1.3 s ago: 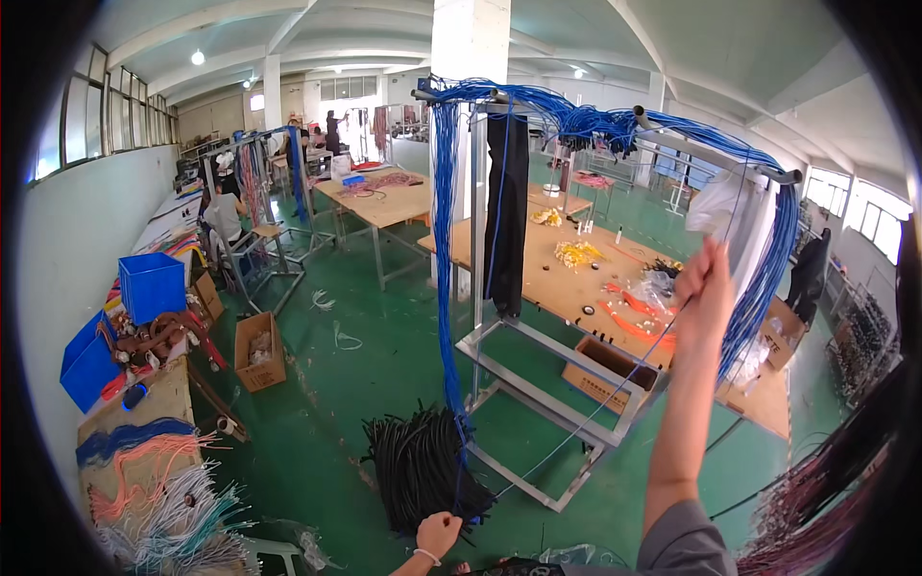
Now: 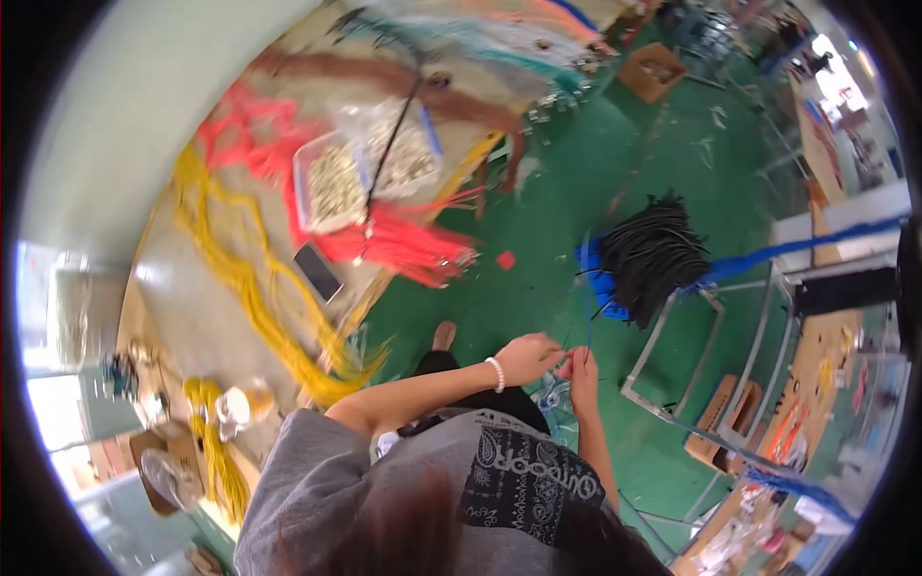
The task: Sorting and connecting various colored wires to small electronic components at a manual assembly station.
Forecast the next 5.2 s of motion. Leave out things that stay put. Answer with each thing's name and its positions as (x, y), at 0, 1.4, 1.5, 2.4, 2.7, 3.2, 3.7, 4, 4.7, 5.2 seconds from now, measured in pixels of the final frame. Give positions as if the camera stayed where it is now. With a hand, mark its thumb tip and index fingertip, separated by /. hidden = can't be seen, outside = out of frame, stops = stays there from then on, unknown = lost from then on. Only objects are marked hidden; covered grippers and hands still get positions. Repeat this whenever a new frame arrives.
bunch of colored wires: (579, 350) (462, 351) (471, 348) (469, 370) (502, 328) (568, 402) (508, 314) (503, 315) (480, 290) (508, 316)
left hand: (562, 357)/(555, 351) (431, 372)/(428, 372) (444, 376)/(440, 376) (426, 308)/(420, 306) (479, 347)/(467, 345) (440, 239)/(447, 239) (414, 238)/(418, 236) (416, 242)/(416, 235) (438, 270)/(438, 268) (478, 300)/(482, 291)
right hand: (579, 350)/(565, 358) (459, 343)/(440, 356) (468, 336)/(451, 350) (488, 350)/(473, 344) (512, 314)/(493, 315) (614, 408)/(606, 406) (537, 302)/(531, 299) (527, 296)/(518, 293) (500, 266)/(488, 263) (550, 307)/(540, 305)

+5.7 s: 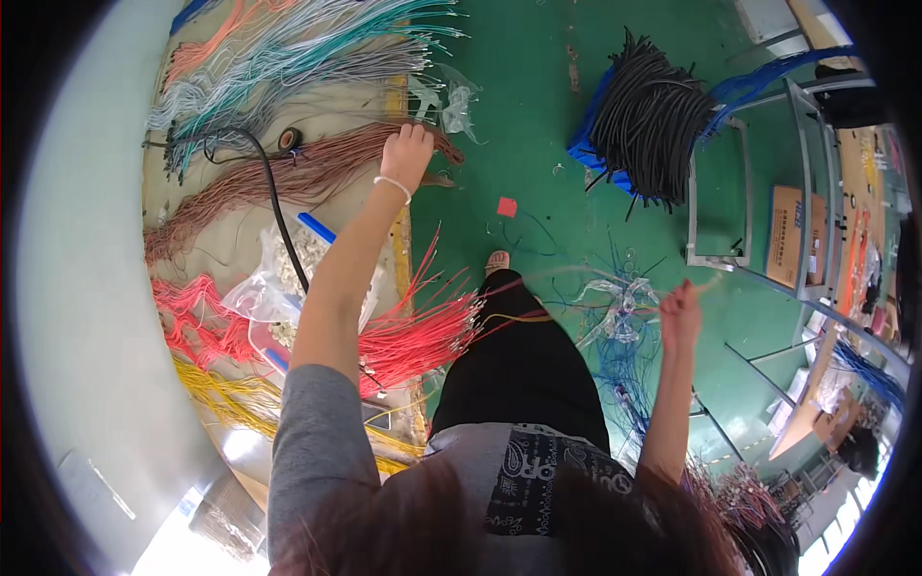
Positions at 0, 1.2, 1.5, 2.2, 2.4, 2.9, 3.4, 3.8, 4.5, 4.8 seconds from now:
bunch of colored wires: (655, 305) (612, 200) (552, 154) (623, 189) (606, 148) (494, 82) (489, 76) (506, 80) (505, 68) (492, 38)
left hand: (420, 150)/(420, 143) (413, 146)/(413, 140) (483, 105)/(477, 103) (419, 35)/(428, 27) (404, 55)/(409, 48) (406, 38)/(406, 28) (403, 33)/(403, 28) (457, 34)/(454, 31) (387, 0)/outside (483, 29)/(481, 36)
right hand: (692, 286)/(684, 278) (633, 156)/(618, 163) (547, 122)/(533, 132) (663, 156)/(655, 159) (638, 115)/(630, 125) (495, 45)/(479, 56) (493, 41)/(477, 53) (539, 50)/(522, 57) (519, 42)/(504, 53) (483, 36)/(471, 37)

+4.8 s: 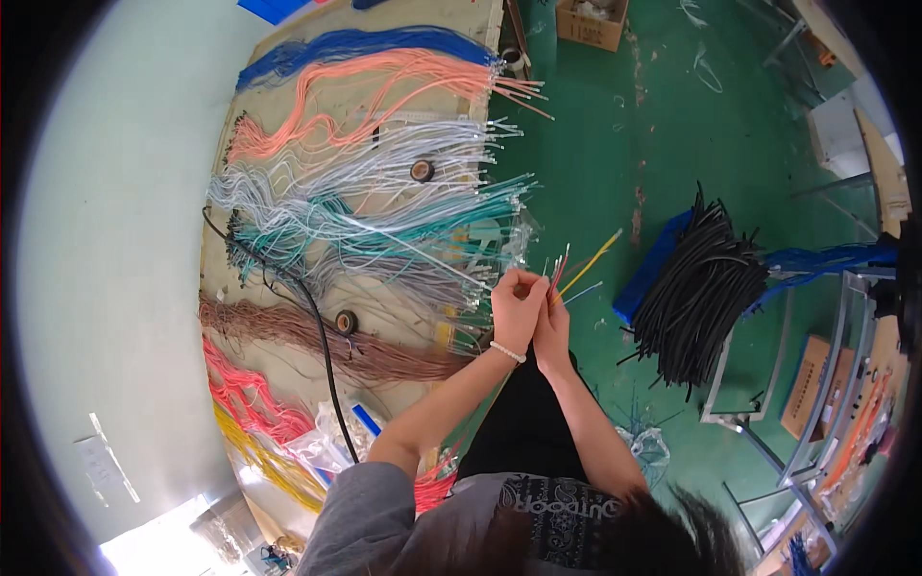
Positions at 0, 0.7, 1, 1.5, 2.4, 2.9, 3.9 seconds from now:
bunch of colored wires: (550, 292) (539, 292) (542, 297) (537, 294) (536, 292) (530, 305) (592, 527)
left hand: (544, 279)/(540, 284) (399, 155)/(392, 149) (456, 52)/(458, 46) (471, 66)/(472, 61) (467, 53)/(476, 43) (523, 306)/(507, 276) (533, 539)/(535, 531)
right hand: (541, 290)/(530, 283) (565, 256)/(552, 262) (564, 262)/(553, 268) (557, 262)/(547, 268) (551, 259)/(541, 267) (530, 296)/(523, 288) (627, 509)/(615, 515)

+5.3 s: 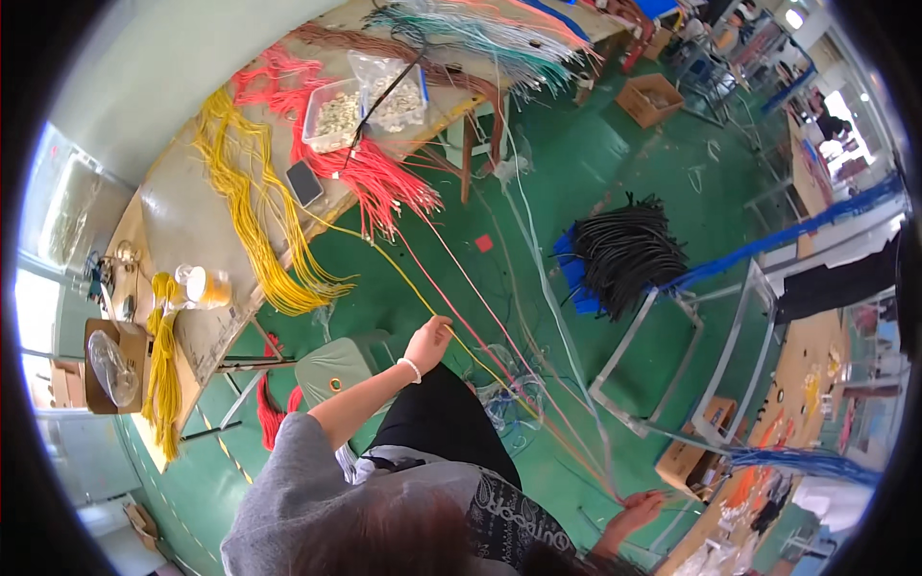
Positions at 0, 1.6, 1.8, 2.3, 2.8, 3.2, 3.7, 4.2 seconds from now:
bunch of colored wires: (569, 446) (557, 427) (545, 450) (479, 383) (499, 424) (584, 480) (629, 330) (648, 235)
left hand: (448, 334)/(448, 326) (424, 135)/(428, 123) (433, 135)/(433, 129) (456, 352)/(473, 334) (564, 542)/(570, 541) (548, 423)/(543, 421) (633, 324)/(635, 340) (653, 224)/(651, 248)
right hand: (661, 492)/(643, 498) (737, 520)/(722, 519) (713, 571)/outside (759, 561)/(774, 566) (772, 537)/(775, 530) (671, 561)/(674, 554) (629, 327)/(620, 337) (644, 235)/(627, 244)

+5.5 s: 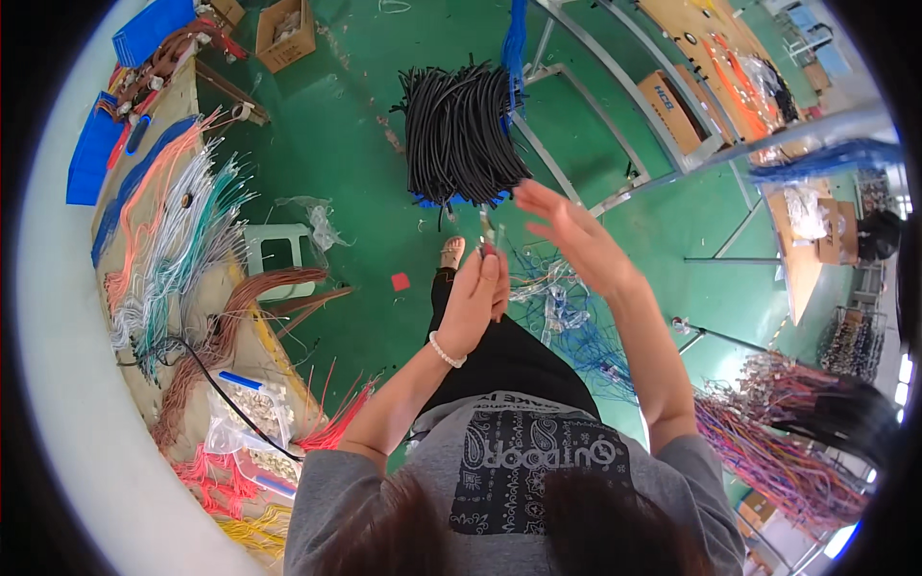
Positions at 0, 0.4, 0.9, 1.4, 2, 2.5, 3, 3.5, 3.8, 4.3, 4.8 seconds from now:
bunch of colored wires: (488, 248) (462, 196) (514, 244) (533, 231) (523, 358) (483, 414) (525, 435) (527, 475) stops
black sleeve tube: hidden hidden (451, 162) (474, 202) (421, 254) (389, 370) (372, 367) (386, 432) (390, 450) (394, 460) (408, 448)
left hand: (500, 260)/(509, 275) (463, 181)/(477, 194) (460, 201)/(449, 193) (490, 240)/(486, 235) (507, 347)/(518, 317) (463, 409)/(470, 409) (378, 373)/(401, 373) (400, 416)/(423, 435) (414, 439)/(438, 450) (416, 452)/(441, 457) (426, 434)/(452, 445)
right hand: (549, 203)/(530, 182) (475, 216)/(478, 205) (512, 248)/(508, 263) (532, 240)/(532, 250) (535, 354)/(533, 374) (490, 417)/(493, 401) (538, 452)/(526, 451) (544, 484)/(527, 487) (542, 485)/(523, 491) (537, 485)/(512, 479) (540, 483)/(506, 477)

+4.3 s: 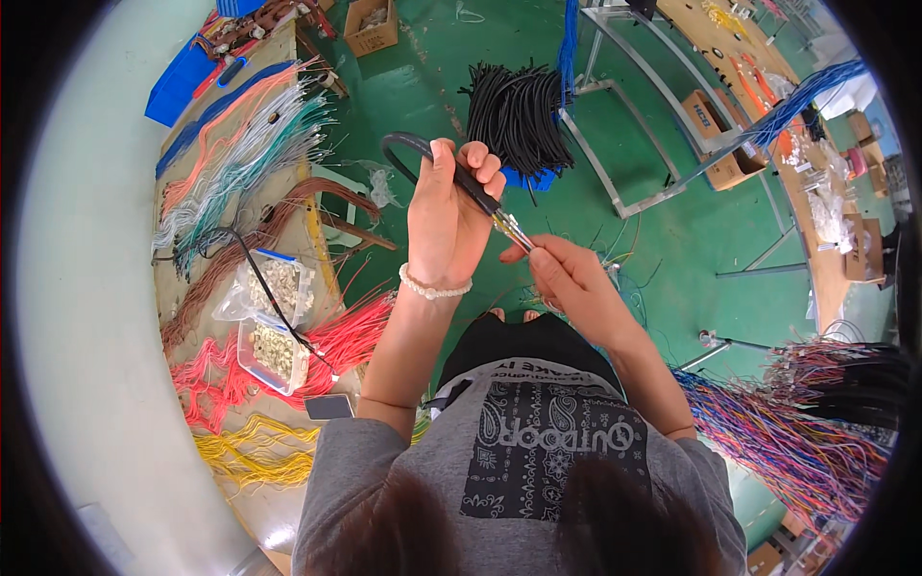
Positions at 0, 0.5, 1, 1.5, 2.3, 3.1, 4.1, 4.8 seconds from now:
left hand: (434, 142)/(451, 155) (445, 145)/(462, 158) (438, 145)/(454, 158) (435, 140)/(456, 144) (436, 135)/(465, 133) (432, 142)/(459, 140) (471, 145)/(478, 142) (460, 157)/(469, 159)
right hand: (534, 254)/(511, 261) (537, 245)/(505, 245) (526, 247)/(506, 235) (529, 243)/(520, 217) (522, 239)/(510, 245) (519, 242)/(510, 231) (529, 230)/(517, 251) (518, 244)/(529, 240)

